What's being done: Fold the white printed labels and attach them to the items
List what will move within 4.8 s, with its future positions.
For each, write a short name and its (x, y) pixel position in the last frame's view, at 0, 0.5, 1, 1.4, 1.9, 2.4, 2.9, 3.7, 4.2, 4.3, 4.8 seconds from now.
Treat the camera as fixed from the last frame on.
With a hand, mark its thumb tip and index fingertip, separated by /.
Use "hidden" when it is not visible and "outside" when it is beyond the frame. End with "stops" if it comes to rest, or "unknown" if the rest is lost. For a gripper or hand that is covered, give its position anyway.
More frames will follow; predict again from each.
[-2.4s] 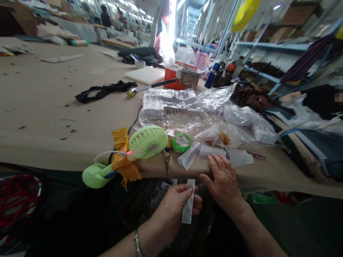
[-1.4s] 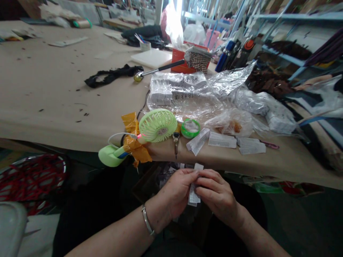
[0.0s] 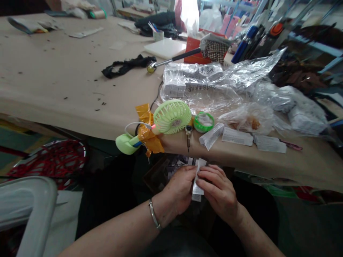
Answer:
white printed label bunch: (198, 180) (196, 182) (196, 182) (199, 192) (195, 186) (191, 186) (186, 182) (187, 156) (188, 155) (188, 154) (185, 160)
left hand: (210, 174)/(211, 173) (201, 169)/(202, 170) (202, 169)/(207, 173) (208, 177)/(212, 186) (205, 173)/(207, 181) (201, 172)/(203, 181) (195, 170)/(197, 179) (185, 156)/(190, 160) (185, 155)/(189, 160) (184, 154)/(189, 159) (183, 160)/(188, 163)
right hand: (204, 186)/(196, 184) (204, 187)/(195, 186) (214, 180)/(212, 168) (209, 185)/(199, 174) (202, 178)/(199, 162) (201, 176)/(199, 162) (194, 166)/(195, 170) (191, 157)/(189, 158) (191, 154)/(190, 156) (192, 154)/(190, 155) (205, 162)/(202, 158)

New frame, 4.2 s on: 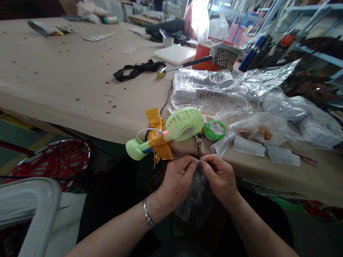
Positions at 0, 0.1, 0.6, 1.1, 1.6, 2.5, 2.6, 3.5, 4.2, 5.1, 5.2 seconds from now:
white printed label bunch: hidden hidden hidden (225, 153) (214, 184) (217, 196) (217, 197) (212, 197) (208, 196) (214, 211) (213, 210)
left hand: (196, 163)/(200, 169) (196, 162)/(200, 168) (194, 168)/(198, 172) (205, 177)/(207, 181) (222, 170)/(223, 173) (230, 182)/(231, 184) (232, 184)/(233, 185) (219, 181)/(222, 186) (218, 183)/(217, 185) (228, 197)/(227, 207) (226, 196)/(226, 206)
right hand: (203, 163)/(201, 165) (203, 162)/(201, 164) (217, 173)/(214, 168) (228, 166)/(223, 163) (235, 168)/(239, 152) (220, 199)/(214, 203) (220, 198)/(214, 204) (278, 181)/(274, 176) (212, 204)/(206, 206) (223, 201)/(215, 190) (222, 199)/(212, 185)

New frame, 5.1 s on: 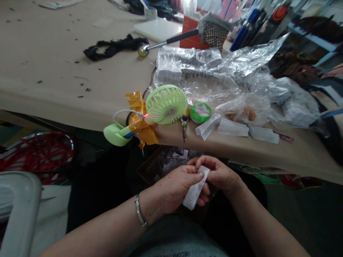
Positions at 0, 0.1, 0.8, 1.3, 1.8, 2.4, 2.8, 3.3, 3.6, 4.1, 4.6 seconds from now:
white printed label bunch: (196, 188) (196, 187) (188, 183) (185, 184) (183, 182) (182, 164) (180, 158) (183, 148) (183, 146) (183, 145) (182, 154)
left hand: (209, 175)/(209, 183) (208, 173)/(208, 182) (201, 170)/(202, 175) (198, 168)/(199, 173) (195, 166)/(196, 174) (188, 164)/(189, 176) (185, 160)/(188, 169) (181, 149)/(185, 153) (181, 147)/(185, 150) (180, 146)/(184, 151) (179, 151)/(184, 156)
right hand: (205, 178)/(199, 169) (203, 176)/(196, 166) (196, 171)/(191, 159) (193, 171)/(189, 158) (192, 165)/(191, 162) (185, 161)/(186, 164) (184, 156)/(185, 161) (186, 148)/(185, 151) (187, 146)/(185, 149) (187, 145)/(185, 147) (191, 154)/(188, 150)

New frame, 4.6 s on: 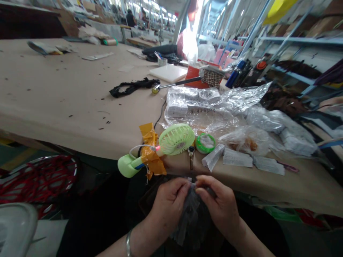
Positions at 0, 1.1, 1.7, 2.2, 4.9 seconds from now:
stack of wide white printed labels: (237, 158) (233, 155) (234, 158) (233, 162) (249, 163)
stack of small white printed labels: (269, 166) (269, 166) (269, 166) (269, 166) (259, 167)
left hand: (188, 183)/(194, 188) (187, 203)/(191, 205) (188, 207)/(192, 208) (189, 208)/(193, 210) unknown
right hand: (201, 187)/(198, 182) (236, 154)/(232, 141) (236, 154)/(232, 143) (233, 156)/(229, 148) (269, 169)/(266, 157)

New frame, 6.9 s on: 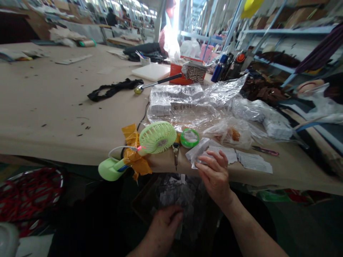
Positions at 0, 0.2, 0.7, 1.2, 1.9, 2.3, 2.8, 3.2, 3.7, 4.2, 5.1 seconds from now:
white printed label bunch: (195, 157) (197, 161) (198, 173) (199, 200) (198, 208) (198, 206) (195, 211) (195, 211) (187, 211) (186, 212) (187, 222)
left hand: (182, 213)/(187, 217) (193, 201)/(196, 207) (195, 168)/(207, 176) (206, 182)/(208, 185) (205, 189)/(210, 190) (206, 191)/(207, 192) (200, 193)/(202, 195) (200, 194)/(203, 197) (192, 196)/(191, 196) (194, 195)/(194, 198) (196, 203)/(198, 212)
right hand: (200, 167)/(196, 167) (201, 170)/(197, 171) (206, 182)/(201, 184) (214, 173)/(213, 161) (210, 194)/(205, 197) (203, 206)/(199, 208) (252, 177)/(251, 167) (255, 180)/(253, 176) (193, 214)/(186, 219) (194, 220)/(185, 219) (195, 209)/(185, 194)

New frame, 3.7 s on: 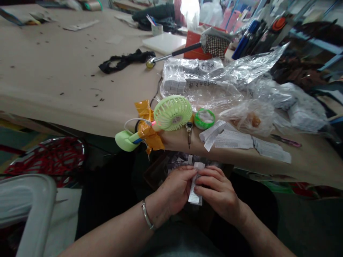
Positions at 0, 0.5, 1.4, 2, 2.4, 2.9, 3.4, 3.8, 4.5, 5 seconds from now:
white printed label bunch: (196, 185) (196, 186) (196, 194) (188, 187) (184, 184) (187, 158) (187, 153) (188, 151) (188, 159) hidden
left hand: (203, 173)/(202, 172) (205, 172)/(204, 175) (206, 179)/(207, 187) (198, 173)/(201, 180) (193, 169)/(195, 176) (189, 159)/(194, 161) (186, 153)/(191, 157) (186, 151)/(189, 156) (185, 154)/(188, 160) (186, 164)/(189, 164)
right hand: (201, 188)/(195, 192) (202, 193)/(195, 191) (205, 184)/(195, 171) (196, 176)/(190, 165) (193, 168)/(193, 169) (190, 158)/(191, 160) (191, 154)/(190, 153) (192, 152)/(191, 152) (194, 162)/(192, 159) (210, 148)/(208, 147)

